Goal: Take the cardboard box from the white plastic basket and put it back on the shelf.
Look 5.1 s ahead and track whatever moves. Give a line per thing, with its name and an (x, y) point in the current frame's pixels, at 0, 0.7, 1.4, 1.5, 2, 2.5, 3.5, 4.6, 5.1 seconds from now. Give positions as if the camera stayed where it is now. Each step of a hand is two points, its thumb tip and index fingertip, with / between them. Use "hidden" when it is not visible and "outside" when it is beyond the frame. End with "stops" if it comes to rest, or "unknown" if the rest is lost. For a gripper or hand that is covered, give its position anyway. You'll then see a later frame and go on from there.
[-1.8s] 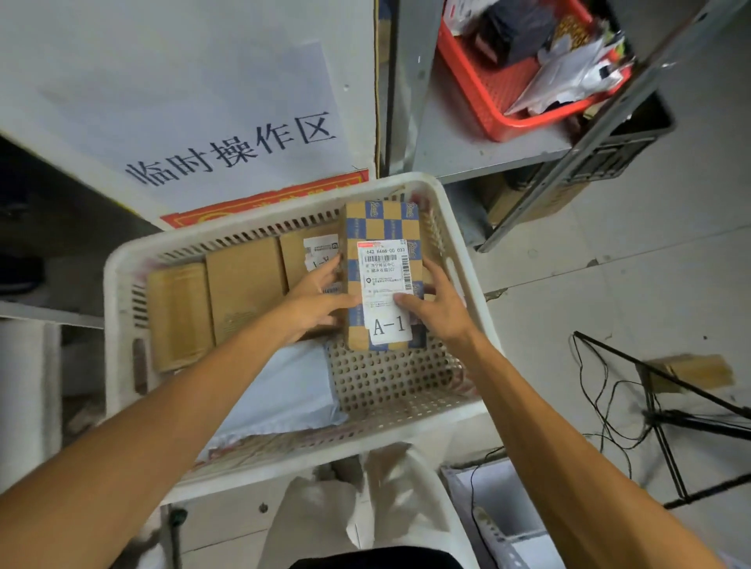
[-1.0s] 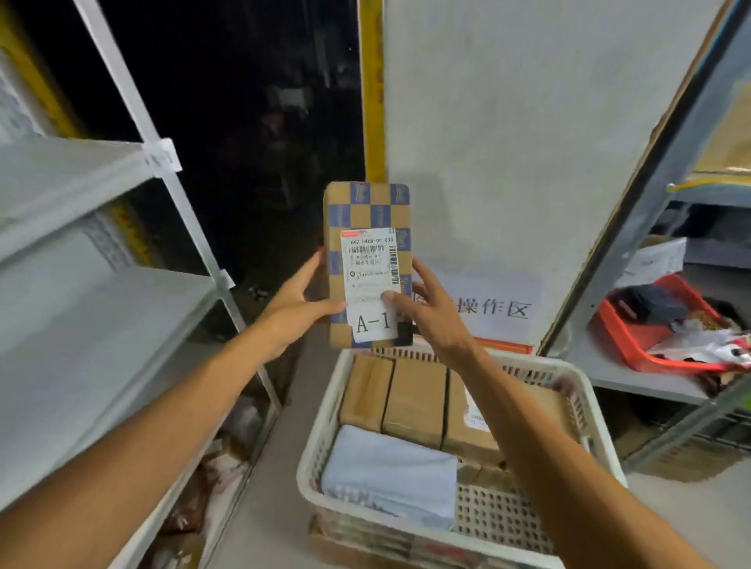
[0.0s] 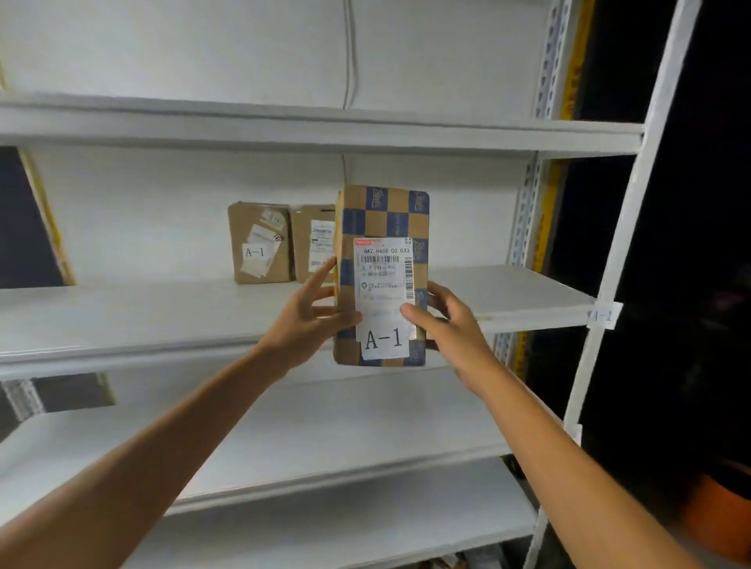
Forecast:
blue checkered cardboard box: (381, 277) (382, 237) (372, 236) stops
left hand: (361, 314)/(341, 254) (362, 258)/(353, 230) (358, 271)/(366, 252) (358, 271)/(365, 252) (364, 282)/(369, 260) (419, 286)/(427, 276) outside outside outside
right hand: (406, 305)/(413, 284) (378, 259)/(390, 239) (373, 256)/(383, 238) (373, 255)/(384, 237) (383, 258)/(394, 248) (444, 290)/(462, 279) outside unknown

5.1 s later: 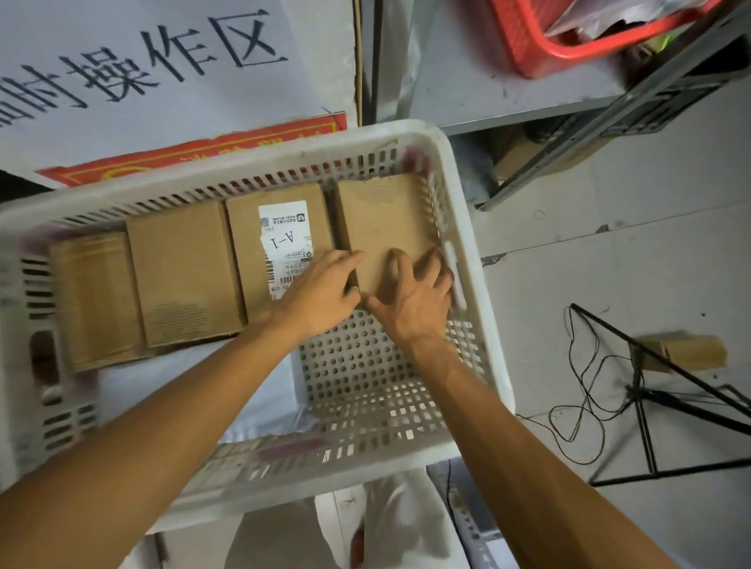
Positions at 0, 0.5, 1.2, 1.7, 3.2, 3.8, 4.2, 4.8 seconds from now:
brown cardboard box labelled A-2: (388, 229) (388, 229) (381, 237) (361, 217) outside hidden hidden hidden
left hand: (356, 284)/(363, 245) (343, 281)/(364, 238) (338, 283)/(329, 234) (315, 281)/(298, 232) outside unknown
right hand: (364, 294)/(398, 251) (343, 297)/(382, 250) (338, 300)/(398, 245) (324, 316)/(398, 240) outside unknown

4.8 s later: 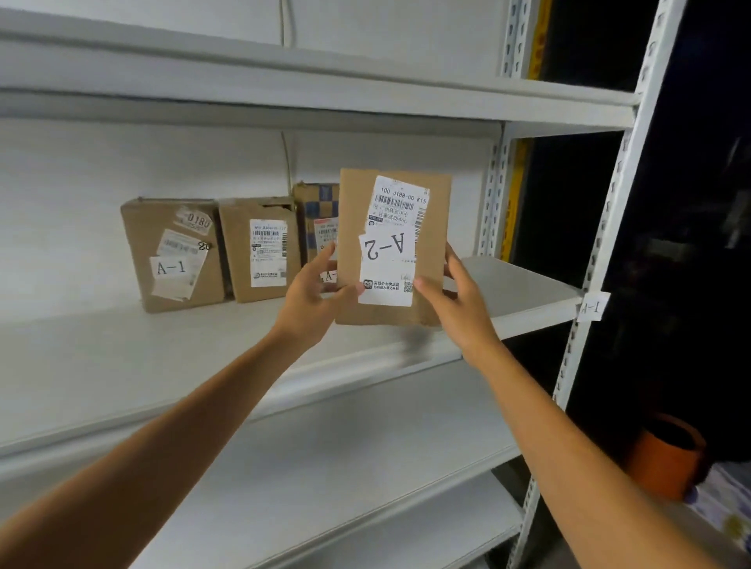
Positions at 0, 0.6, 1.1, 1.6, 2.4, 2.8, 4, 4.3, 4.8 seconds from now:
brown cardboard box labelled A-2: (392, 248) (422, 204) (424, 231) (414, 221) (403, 226) (397, 236) stops
left hand: (367, 285)/(346, 241) (416, 236)/(369, 214) (403, 234)/(384, 219) (410, 253)/(399, 208) (393, 263)/(383, 220) (395, 264)/(388, 241) outside outside outside
right hand: (415, 277)/(434, 238) (429, 244)/(428, 249) (459, 235)/(469, 227) (437, 216)/(450, 205) (411, 237)/(419, 224) (414, 246)/(422, 231) outside outside outside

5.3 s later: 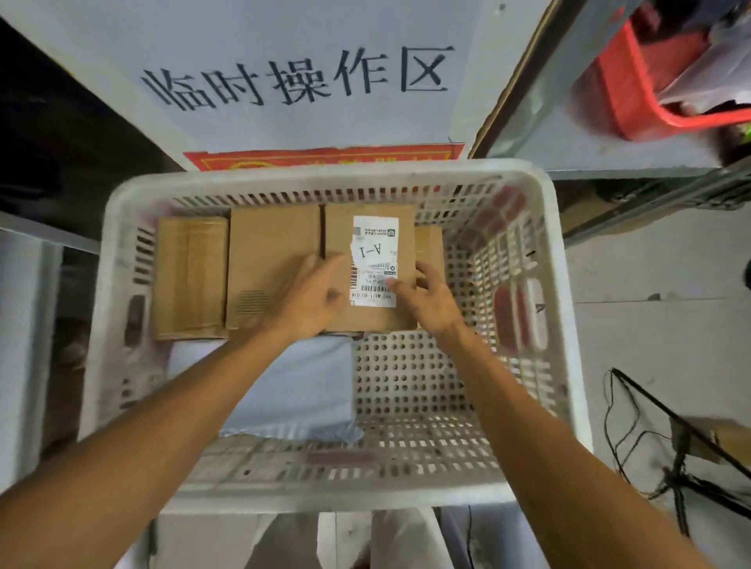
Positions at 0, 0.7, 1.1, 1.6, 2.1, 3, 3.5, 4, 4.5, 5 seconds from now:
brown cardboard box labelled A-1: (370, 266) (395, 279) (416, 285) (244, 247) hidden hidden hidden hidden hidden hidden
left hand: (340, 298)/(343, 255) (371, 317)/(355, 261) (378, 344)/(367, 267) (42, 500)/outside unknown
right hand: (385, 282)/(405, 263) (405, 305)/(424, 272) (428, 335)/(447, 294) (179, 509)/(236, 353) unknown

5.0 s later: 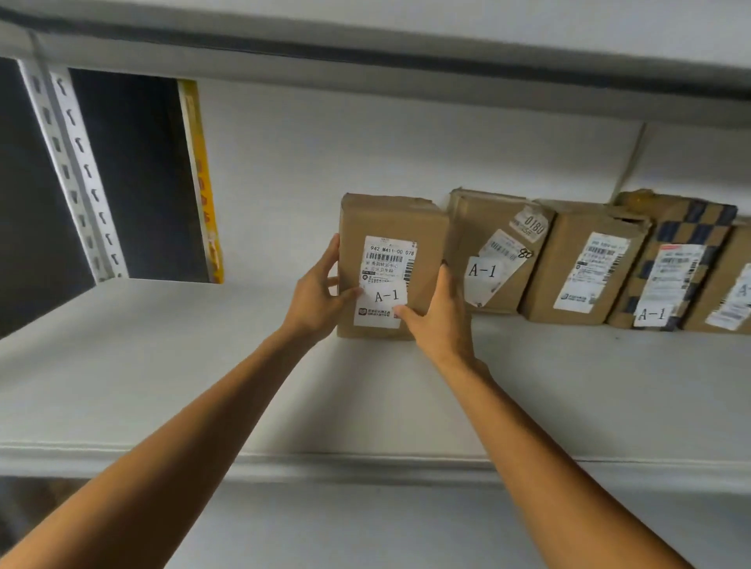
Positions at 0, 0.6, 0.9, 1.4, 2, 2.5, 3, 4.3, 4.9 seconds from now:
brown cardboard box labelled A-1: (390, 267) (383, 249) stops
left hand: (360, 287)/(344, 231) (356, 298)/(351, 279) (354, 307)/(354, 308) (698, 414)/(685, 338) unknown
right hand: (396, 306)/(435, 268) (394, 287)/(412, 273) (423, 314)/(434, 300) outside unknown

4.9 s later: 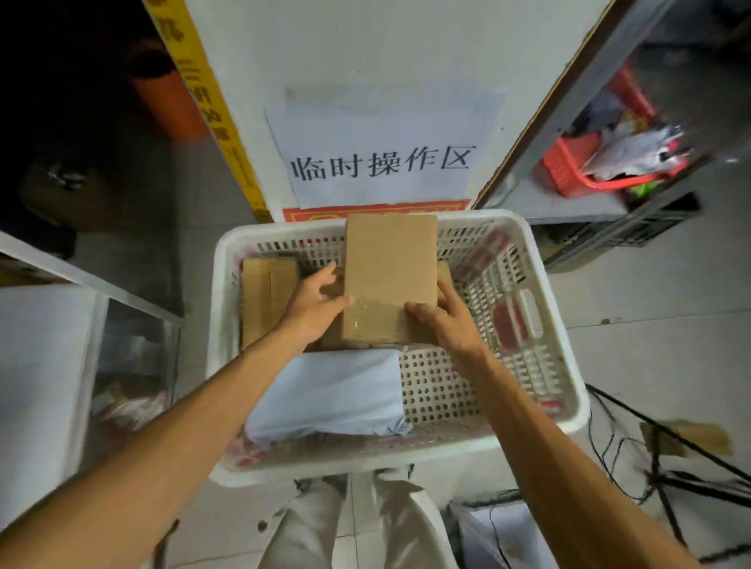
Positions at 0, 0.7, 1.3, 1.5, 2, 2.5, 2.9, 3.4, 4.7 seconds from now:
taped brown cardboard box with shipping label: (391, 278) outside hidden hidden hidden hidden hidden hidden hidden
right hand: (404, 305)/(420, 278) outside unknown

